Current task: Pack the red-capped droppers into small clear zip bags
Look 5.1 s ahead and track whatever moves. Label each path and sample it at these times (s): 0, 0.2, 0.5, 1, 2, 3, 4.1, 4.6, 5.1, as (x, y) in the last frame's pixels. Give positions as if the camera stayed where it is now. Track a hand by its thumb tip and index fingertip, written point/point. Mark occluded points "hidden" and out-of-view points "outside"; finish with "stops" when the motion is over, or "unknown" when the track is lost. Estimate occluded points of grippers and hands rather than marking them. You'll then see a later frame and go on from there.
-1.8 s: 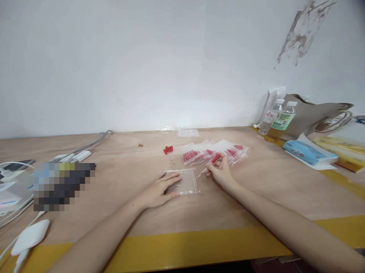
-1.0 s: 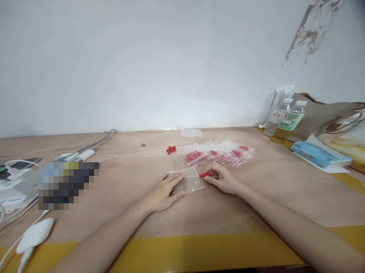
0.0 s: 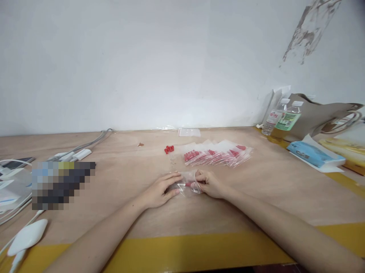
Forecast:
red-capped dropper: (173, 154) (173, 154) (173, 154) (172, 154) (199, 172) (180, 180) hidden hidden (188, 184)
red-capped dropper: hidden hidden hidden hidden (172, 155) (172, 155) (214, 168) (220, 164) (217, 167)
red-capped dropper: hidden hidden hidden hidden (169, 154) (169, 154) (211, 173) (212, 169) (210, 177)
red-capped dropper: hidden hidden hidden hidden (168, 156) (168, 156) (210, 169) (216, 170) (216, 170)
left hand: (179, 190)/(185, 177) (178, 190)/(185, 178) (178, 191)/(185, 179) (178, 192)/(185, 180) (178, 192)/(185, 178) (172, 194)/(178, 178) unknown
right hand: (192, 183)/(191, 187) (200, 175)/(193, 173) (192, 158)/(190, 160) (171, 151)/(175, 153) (208, 166)/(208, 164) (176, 154)/(178, 152) (212, 176)/(208, 168) (216, 167)/(214, 161) (215, 165)/(221, 159)

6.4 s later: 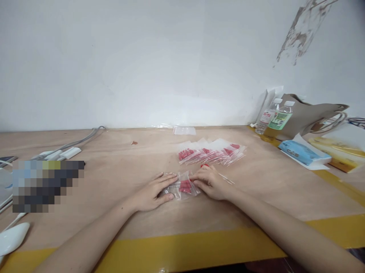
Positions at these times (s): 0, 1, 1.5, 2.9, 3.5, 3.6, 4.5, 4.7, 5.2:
red-capped dropper: hidden (215, 166) (217, 163) (185, 180) stops
red-capped dropper: (209, 169) (209, 169) (209, 169) (209, 169) (224, 154) (221, 159) (194, 176) (188, 177) (183, 178)
right hand: (196, 182)/(190, 180) (208, 165)/(209, 168) (219, 158)/(221, 152) (199, 179)/(194, 173) (218, 157)/(222, 149) (221, 155)/(227, 148) (198, 179)/(197, 175) (197, 177)/(194, 175) (190, 176)/(194, 172)

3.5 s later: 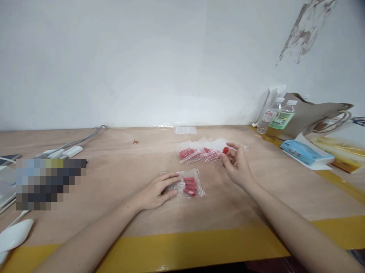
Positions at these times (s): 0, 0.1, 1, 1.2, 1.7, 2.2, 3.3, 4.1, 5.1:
small clear zip bag: (186, 184) (186, 184) (186, 183) (185, 183) (185, 183) (186, 190) (171, 165) (176, 154) (174, 153)
red-capped dropper: (225, 154) (222, 158) (195, 175) (189, 177) (183, 177) (185, 182) hidden hidden hidden
left hand: (176, 191)/(183, 178) (176, 192)/(183, 179) (177, 192)/(183, 176) (177, 191)/(184, 176) (176, 192)/(184, 177) (175, 193)/(182, 179) (172, 178)/(175, 162) (175, 167)/(176, 161) (182, 160)/(183, 161)
right hand: (219, 156)/(223, 148) (222, 155)/(228, 148) (199, 178)/(197, 175) (198, 177)/(195, 174) (191, 175)/(195, 171) (194, 192)/(193, 183) (189, 163)/(186, 162) (190, 159)/(191, 162) (186, 159)/(186, 160)

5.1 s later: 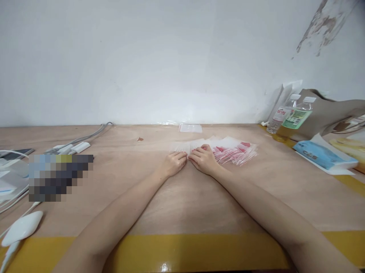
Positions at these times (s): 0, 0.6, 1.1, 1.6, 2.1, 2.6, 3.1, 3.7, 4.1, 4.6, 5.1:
small clear zip bag: (179, 151) (181, 151) (180, 151) (178, 153) (148, 150) (150, 150) (150, 150) (150, 150) (150, 150) (150, 150) hidden
small clear zip bag: (196, 146) (196, 146) (196, 146) (197, 149) (186, 151) (185, 151) (183, 149) (183, 150) (163, 153) (160, 147) (153, 149)
small clear zip bag: hidden hidden hidden hidden (204, 146) (204, 146) (204, 146) (204, 146) (204, 146) (203, 151) (192, 150)
left hand: (187, 159)/(188, 160) (185, 159)/(185, 160) (168, 160)/(169, 162) (184, 169)/(188, 159) (167, 162)/(167, 151) (181, 160)/(183, 161) (189, 160)/(189, 161) (180, 159)/(181, 160) (174, 159)/(173, 152) (164, 148)/(170, 143) (162, 158)/(162, 149)
right hand: (190, 157)/(190, 158) (193, 156)/(191, 158) (193, 156)/(191, 158) (196, 163)/(196, 152) (190, 163)/(184, 155) (197, 157)/(196, 160) (193, 158)/(194, 161) (197, 157)/(196, 159) (203, 152)/(203, 154) (199, 162)/(198, 155) (187, 165)/(182, 155)

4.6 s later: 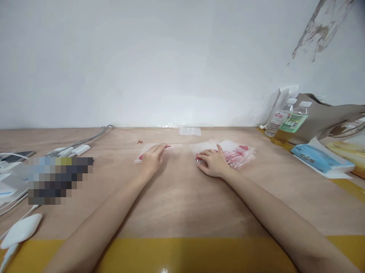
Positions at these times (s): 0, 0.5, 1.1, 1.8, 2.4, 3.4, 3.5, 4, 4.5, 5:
small clear zip bag: (159, 149) (152, 152) (149, 153) (149, 153) (149, 153) hidden hidden hidden hidden hidden
small clear zip bag: (200, 154) (190, 153) (185, 155) (182, 153) (183, 154) (154, 152) (153, 152) stops
small clear zip bag: hidden (210, 150) (210, 150) (210, 150) (210, 150) (200, 154) (194, 156) (185, 155) stops
left hand: (163, 151)/(169, 146) (161, 160)/(161, 152) (180, 164)/(185, 159) (186, 162)/(188, 162) (177, 161)/(176, 163) (150, 156)/(154, 152) (152, 163)/(154, 154) (185, 166)/(189, 159) (184, 166)/(188, 157) (188, 169)/(187, 156)
right hand: (198, 165)/(197, 157) (186, 168)/(181, 158) (199, 160)/(196, 161) (190, 161)/(188, 161) (198, 158)/(197, 160) (199, 165)/(195, 157) (191, 166)/(188, 156) (200, 162)/(195, 160) (198, 161)/(196, 163) (198, 164)/(197, 168)

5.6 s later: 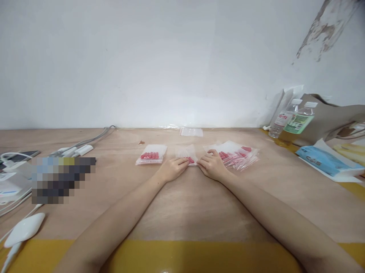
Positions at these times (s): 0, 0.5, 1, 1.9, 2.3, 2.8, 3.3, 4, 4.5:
small clear zip bag: (152, 154) (152, 154) (152, 154) (152, 154) (152, 154) (152, 154) (152, 154) (144, 153) (146, 153)
small clear zip bag: (186, 156) (184, 155) (183, 155) (188, 154) (187, 157) (188, 157) (162, 154) stops
small clear zip bag: (219, 152) (219, 152) (219, 152) (219, 152) (219, 152) (219, 152) (212, 156) (191, 157) (192, 157)
left hand: (187, 166)/(190, 165) (187, 166)/(189, 167) (188, 166)/(189, 167) (179, 161)/(180, 162) (185, 166)/(187, 156) (180, 163)/(189, 159) (156, 159)/(163, 154) (173, 169)/(174, 157) (189, 171)/(192, 162)
right hand: (198, 163)/(198, 165) (192, 164)/(192, 166) (193, 164)/(193, 167) (204, 159)/(203, 162) (202, 164)/(200, 164) (205, 159)/(203, 160) (208, 161)/(213, 157) (204, 167)/(197, 159) (204, 164)/(198, 163)

